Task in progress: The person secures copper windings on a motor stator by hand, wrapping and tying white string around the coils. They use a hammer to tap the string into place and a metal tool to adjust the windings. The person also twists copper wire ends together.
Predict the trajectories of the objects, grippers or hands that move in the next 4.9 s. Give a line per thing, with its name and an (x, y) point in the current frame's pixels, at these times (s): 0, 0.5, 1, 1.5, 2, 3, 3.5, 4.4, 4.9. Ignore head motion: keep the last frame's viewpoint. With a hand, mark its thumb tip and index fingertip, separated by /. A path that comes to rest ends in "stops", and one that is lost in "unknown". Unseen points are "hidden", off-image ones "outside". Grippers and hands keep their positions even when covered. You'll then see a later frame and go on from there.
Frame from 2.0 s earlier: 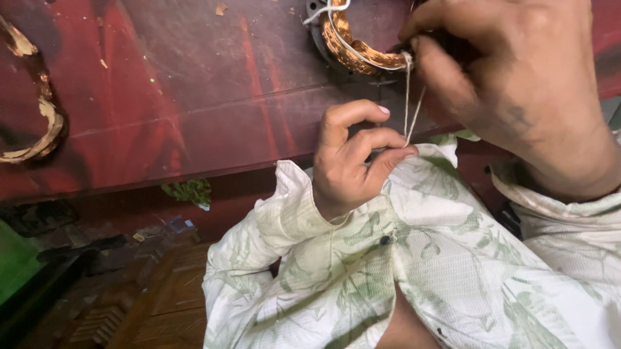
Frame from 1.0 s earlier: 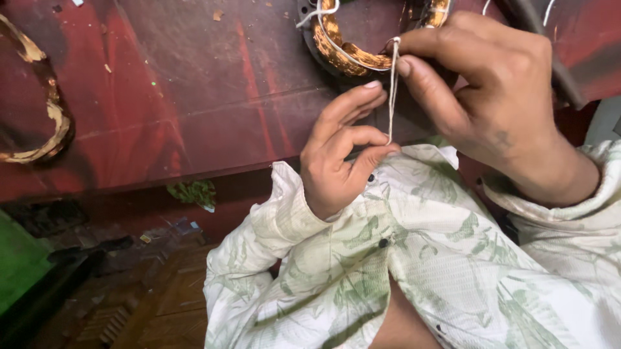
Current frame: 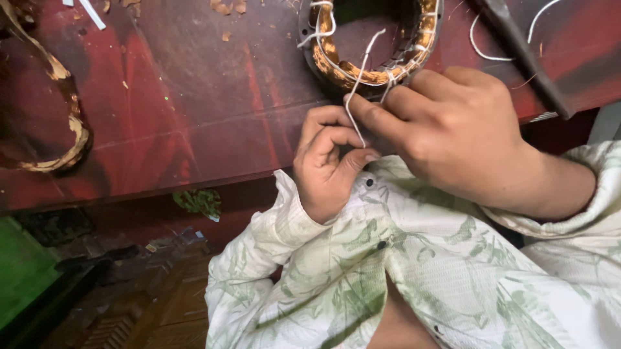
white lacing string: (349, 102) (368, 101) (363, 101) (365, 99) (371, 144) (389, 27) (389, 27) (332, 131) (374, 86)
left hand: (374, 153)/(363, 147) (366, 152)/(360, 147) (360, 142)/(361, 138) (362, 145)/(353, 128) (380, 219)/(402, 222) (274, 87)/(262, 62) (383, 55)/(352, 39) (328, 112)/(346, 108) (352, 106)/(334, 91)
right hand: (391, 126)/(361, 97) (380, 148)/(380, 133) (378, 148)/(370, 142) (393, 85)/(406, 72) (384, 79)/(399, 69) (380, 82)/(390, 69) (378, 86)/(394, 67) (384, 90)/(400, 67) (382, 88)/(404, 72)

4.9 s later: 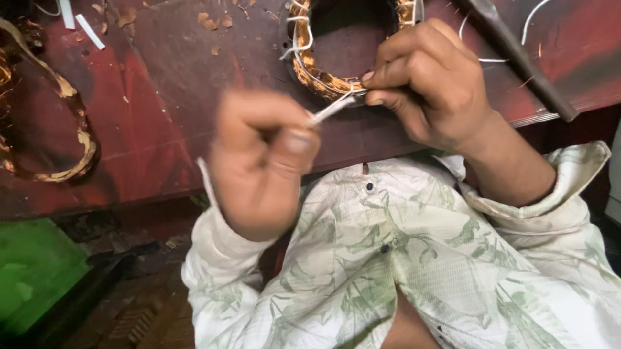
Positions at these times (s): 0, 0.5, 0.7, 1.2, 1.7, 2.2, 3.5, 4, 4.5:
motor stator with copper windings: (353, 41) (354, 42) (354, 40) (356, 44) (355, 48) (352, 53) (334, 49) (333, 48) (341, 48)
white lacing string: (330, 110) (359, 105) (358, 100) (355, 84) (357, 116) (359, 90) (314, 118) (308, 118) (314, 115)
hammer with dark handle: (512, 50) (512, 50) (512, 50) (512, 50) (512, 50) (512, 50) (575, 48) (394, 103) hidden
left hand: (314, 127)/(301, 112) (340, 139)/(353, 118) (385, 115)/(384, 106) (329, 64)/(325, 73) (356, 129)/(341, 146) (339, 72)/(327, 75) (338, 116)/(273, 72) (338, 114)/(273, 69) (343, 115)/(277, 65)
right hand: (361, 99)/(380, 83) (366, 99)/(383, 82) (372, 93)/(388, 85) (358, 104)/(383, 86) (354, 106)/(383, 82) (362, 114)/(389, 91) (526, 87)/(524, 57) (437, 142)/(412, 112) (506, 92)/(512, 42)

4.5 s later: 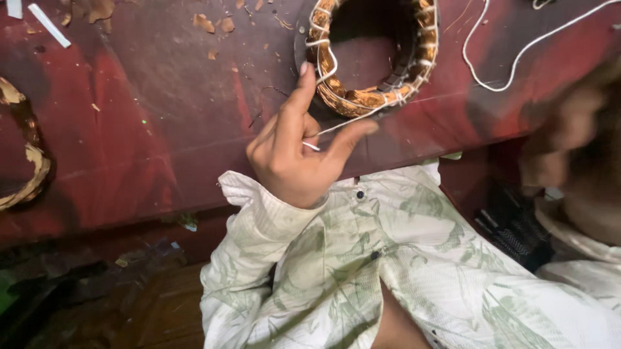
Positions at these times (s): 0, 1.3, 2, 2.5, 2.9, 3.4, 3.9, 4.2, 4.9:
motor stator with copper windings: (368, 48) (365, 44) (371, 46) (373, 56) (381, 63) stops
white lacing string: (344, 123) (335, 116) (333, 115) (335, 123) (375, 148) (338, 186) (340, 184) (353, 178) (397, 135)
hammer with dark handle: hidden (436, 52) (425, 106) (519, 28) (499, 46) (505, 74) stops
left hand: (369, 122)/(303, 65) (371, 126)/(309, 67) (369, 121)/(307, 63) (369, 129)/(308, 72) (355, 182)/(348, 155) (263, 182)/(227, 193) (263, 136)/(239, 119) (282, 152)/(272, 150) (342, 176)/(338, 175)
right hand: (545, 107)/(557, 57) (471, 135)/(428, 88) (502, 128)/(464, 88) (507, 85)/(505, 36) (467, 111)/(470, 90) (357, 181)/(344, 171) (359, 175)/(348, 171) (370, 186)/(367, 165) (390, 169)/(413, 142)

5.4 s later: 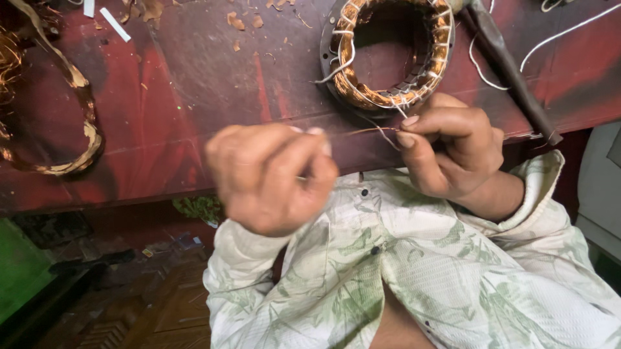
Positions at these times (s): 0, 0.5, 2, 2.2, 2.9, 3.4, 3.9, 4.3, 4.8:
white lacing string: (400, 114) (398, 115) (397, 114) (397, 113) (398, 109) (381, 135) (396, 110) stops
thin copper wire piece: (367, 130) (360, 149) (371, 164) (375, 147) (376, 142) (342, 155) (371, 138) (340, 139) (369, 133)
left hand: (308, 138)/(305, 132) (366, 147)/(365, 124) (361, 149)/(364, 126) (361, 150)/(362, 130) (365, 149)/(367, 130) (361, 150)/(361, 139) (362, 143)/(361, 130) (360, 138)/(360, 133) (362, 144)/(363, 132)
right hand: (408, 125)/(423, 116) (400, 137)/(411, 124) (381, 139)/(387, 130) (377, 140)/(384, 130) (380, 136)/(392, 127) (381, 140)/(389, 124) (378, 137)/(387, 131) (379, 133)/(392, 128) (381, 130)/(394, 123)

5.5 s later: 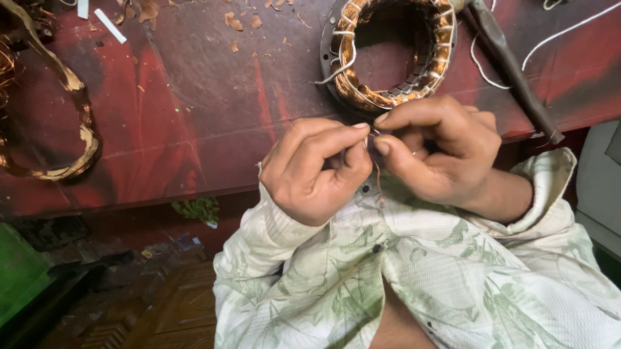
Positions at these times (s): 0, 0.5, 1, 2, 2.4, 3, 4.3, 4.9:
white lacing string: (376, 132) (399, 107) (383, 135) (400, 114) stops
thin copper wire piece: (376, 167) (393, 164) (371, 134) (371, 130) (364, 146) (377, 144) (387, 141) (353, 130)
left hand: (362, 133)/(357, 124) (369, 136)/(368, 132) (366, 141)/(362, 128) (363, 143)/(360, 131) (364, 136)/(365, 140) (371, 146)/(366, 143) (380, 148)/(378, 137) (373, 146)/(369, 144)
right hand: (380, 133)/(391, 122) (384, 136)/(397, 132) (398, 134)/(403, 118) (386, 136)/(401, 127) (394, 133)/(396, 131) (398, 140)/(406, 120) (414, 126)/(410, 134) (393, 135)/(398, 138)

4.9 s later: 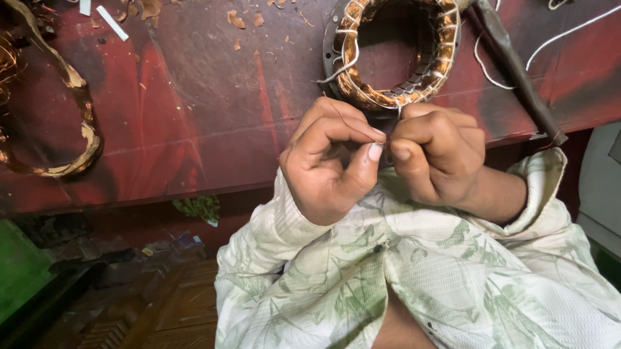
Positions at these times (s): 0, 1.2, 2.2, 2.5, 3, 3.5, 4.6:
thin copper wire piece: (355, 130) (381, 137) (359, 128) (384, 141) stops
left hand: (375, 146)/(371, 143) (369, 146)/(366, 138) (374, 144)/(379, 129) (373, 146)/(372, 135) (370, 146)/(369, 133) stops
right hand: (396, 135)/(400, 138) (388, 144)/(402, 128) (403, 135)/(411, 125) (394, 138)/(406, 129) (388, 139)/(400, 129) (388, 138)/(393, 126) (391, 137)/(399, 127)

